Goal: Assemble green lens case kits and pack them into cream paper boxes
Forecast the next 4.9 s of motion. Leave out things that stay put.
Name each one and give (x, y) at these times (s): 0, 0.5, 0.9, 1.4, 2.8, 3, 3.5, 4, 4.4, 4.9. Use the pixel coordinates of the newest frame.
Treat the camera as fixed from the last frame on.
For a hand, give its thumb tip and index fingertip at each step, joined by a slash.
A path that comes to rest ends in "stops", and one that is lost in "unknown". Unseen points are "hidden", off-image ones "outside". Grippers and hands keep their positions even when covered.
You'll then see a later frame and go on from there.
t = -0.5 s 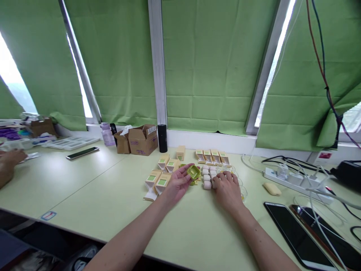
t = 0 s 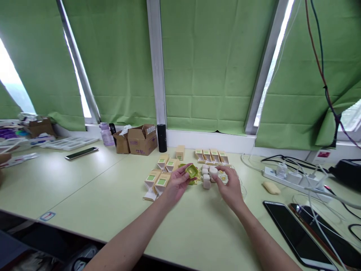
green case lid with gold loop: (192, 172) (194, 173) (195, 174) (196, 175) (198, 177) (198, 177) (199, 178) (200, 178) (200, 176) (197, 174)
white lens case insert: (213, 172) (210, 174) (208, 175) (208, 176) (205, 179) (205, 179) (204, 179) stops
left hand: (190, 174)/(192, 165) (191, 174)/(195, 166) (193, 174)/(197, 167) (194, 174)/(196, 167) (202, 180)/(198, 172) (203, 182)/(198, 174) (206, 187)/(197, 177) (205, 184)/(199, 177) (203, 185)/(202, 169) (201, 181)/(203, 171)
right hand: (215, 174)/(215, 170) (215, 174)/(210, 170) (211, 178)/(209, 170) (206, 180)/(210, 171) (204, 178)/(205, 176) (205, 178)/(206, 176) (205, 178)/(205, 176) (203, 178)/(201, 172) (205, 176)/(206, 174) (202, 184)/(204, 172)

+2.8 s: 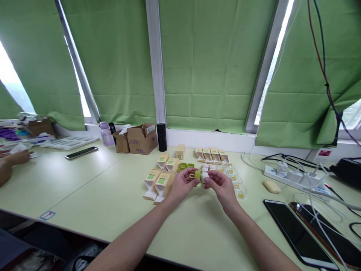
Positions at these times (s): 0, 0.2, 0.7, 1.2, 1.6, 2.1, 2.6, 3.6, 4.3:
left hand: (201, 179)/(198, 171) (203, 181)/(198, 173) (206, 186)/(197, 176) (205, 183)/(199, 176) (203, 183)/(201, 168) (201, 180)/(202, 170) (203, 182)/(203, 166) (203, 179)/(201, 171) (206, 183)/(203, 169)
right hand: (204, 177)/(205, 175) (204, 177)/(205, 175) (205, 177)/(205, 175) (203, 177)/(201, 171) (205, 175)/(206, 172) (202, 182)/(204, 171) (205, 184)/(199, 174) stops

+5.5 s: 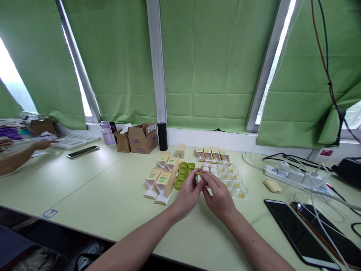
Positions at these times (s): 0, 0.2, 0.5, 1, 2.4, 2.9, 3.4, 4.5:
green case lid with gold loop: (197, 176) (199, 174) (199, 176) (201, 176) (201, 172) (193, 167) (192, 165) (190, 164)
white lens case insert: (199, 179) (200, 179) (200, 179) (203, 175) (204, 174) (196, 170) (195, 169) (193, 168)
clear plastic case with yellow sticker: hidden hidden hidden hidden hidden (226, 191) (226, 189) (206, 175)
left hand: (204, 179)/(203, 169) (204, 179)/(201, 166) (205, 181)/(201, 165) (204, 183)/(198, 163) (201, 176)/(198, 166) (192, 167)/(195, 172) (191, 166)/(194, 171) (190, 166)/(193, 170)
right hand: (205, 184)/(198, 173) (205, 184)/(200, 172) (205, 184)/(200, 174) (205, 182)/(205, 171) (213, 173)/(206, 180) (226, 175)/(224, 177) (230, 188)/(227, 191) (210, 175)/(207, 171)

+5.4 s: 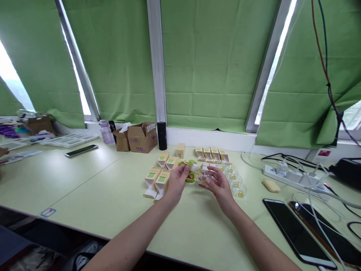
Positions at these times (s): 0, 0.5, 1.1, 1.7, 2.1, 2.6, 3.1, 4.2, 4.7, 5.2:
green case lid with gold loop: (191, 164) (195, 167) (198, 170) (199, 172) (200, 173) (201, 174) (201, 173) (203, 172) (203, 171) (207, 169)
white lens case insert: (194, 168) (198, 172) (199, 175) (200, 177) (201, 178) (202, 178) (203, 177) (203, 177) (203, 175) (208, 173)
left hand: (191, 166)/(193, 166) (195, 168)/(195, 167) (198, 170)/(197, 169) (199, 173)/(199, 169) (200, 173)/(200, 170) (199, 173)/(198, 168) (205, 182)/(198, 167) (201, 177)/(199, 168) (200, 176)/(198, 167) (197, 174)/(197, 167)
right hand: (206, 178)/(208, 168) (206, 177)/(203, 174) (206, 178)/(203, 174) (205, 178)/(203, 175) (205, 179)/(204, 174) (205, 179)/(205, 173) (207, 177)/(208, 169) (206, 178)/(206, 168) (207, 177)/(206, 166) (214, 173)/(211, 170)

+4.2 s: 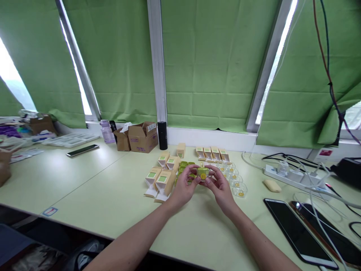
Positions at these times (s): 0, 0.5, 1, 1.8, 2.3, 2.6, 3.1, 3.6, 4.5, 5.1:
green case lid with gold loop: (203, 172) (203, 171) (208, 168) (203, 171) (200, 174) (200, 176) (201, 184) (201, 188) stops
clear plastic case with yellow sticker: (203, 176) (204, 175) (209, 172) (207, 174) (205, 176) (206, 177) (201, 189) (201, 194) stops
left hand: (202, 176)/(199, 168) (200, 176)/(198, 166) (198, 174)/(197, 166) (201, 176)/(197, 165) (206, 181)/(200, 166) (207, 184)/(201, 169) (203, 195)/(204, 180) (204, 198)/(204, 186) (205, 190)/(202, 179) (197, 161)/(199, 158)
right hand: (206, 178)/(206, 167) (208, 176)/(207, 165) (215, 173)/(212, 169) (212, 175)/(211, 166) (207, 180)/(212, 166) (213, 175)/(215, 165) (218, 172)/(218, 166) stops

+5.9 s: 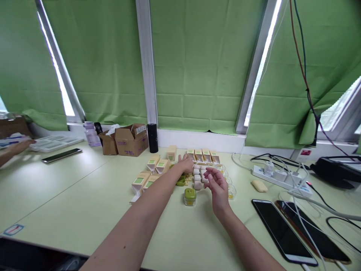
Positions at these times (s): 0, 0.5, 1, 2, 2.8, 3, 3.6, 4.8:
cream paper box: (191, 154) (183, 146) (197, 152) (194, 180) (180, 183) (175, 175) (183, 176) (189, 175)
left hand: (193, 170)/(194, 167) (185, 150)/(189, 146) (181, 187)/(194, 179) (186, 178)/(189, 166) (187, 193)/(178, 174) (182, 183)/(175, 169) (181, 176)/(178, 166) (188, 186)/(186, 171)
right hand: (209, 173)/(207, 170) (209, 173)/(208, 169) (207, 170)/(203, 166) (203, 184)/(200, 170) (202, 183)/(202, 169) (202, 183)/(202, 170) (198, 185)/(194, 172) (200, 180)/(194, 170)

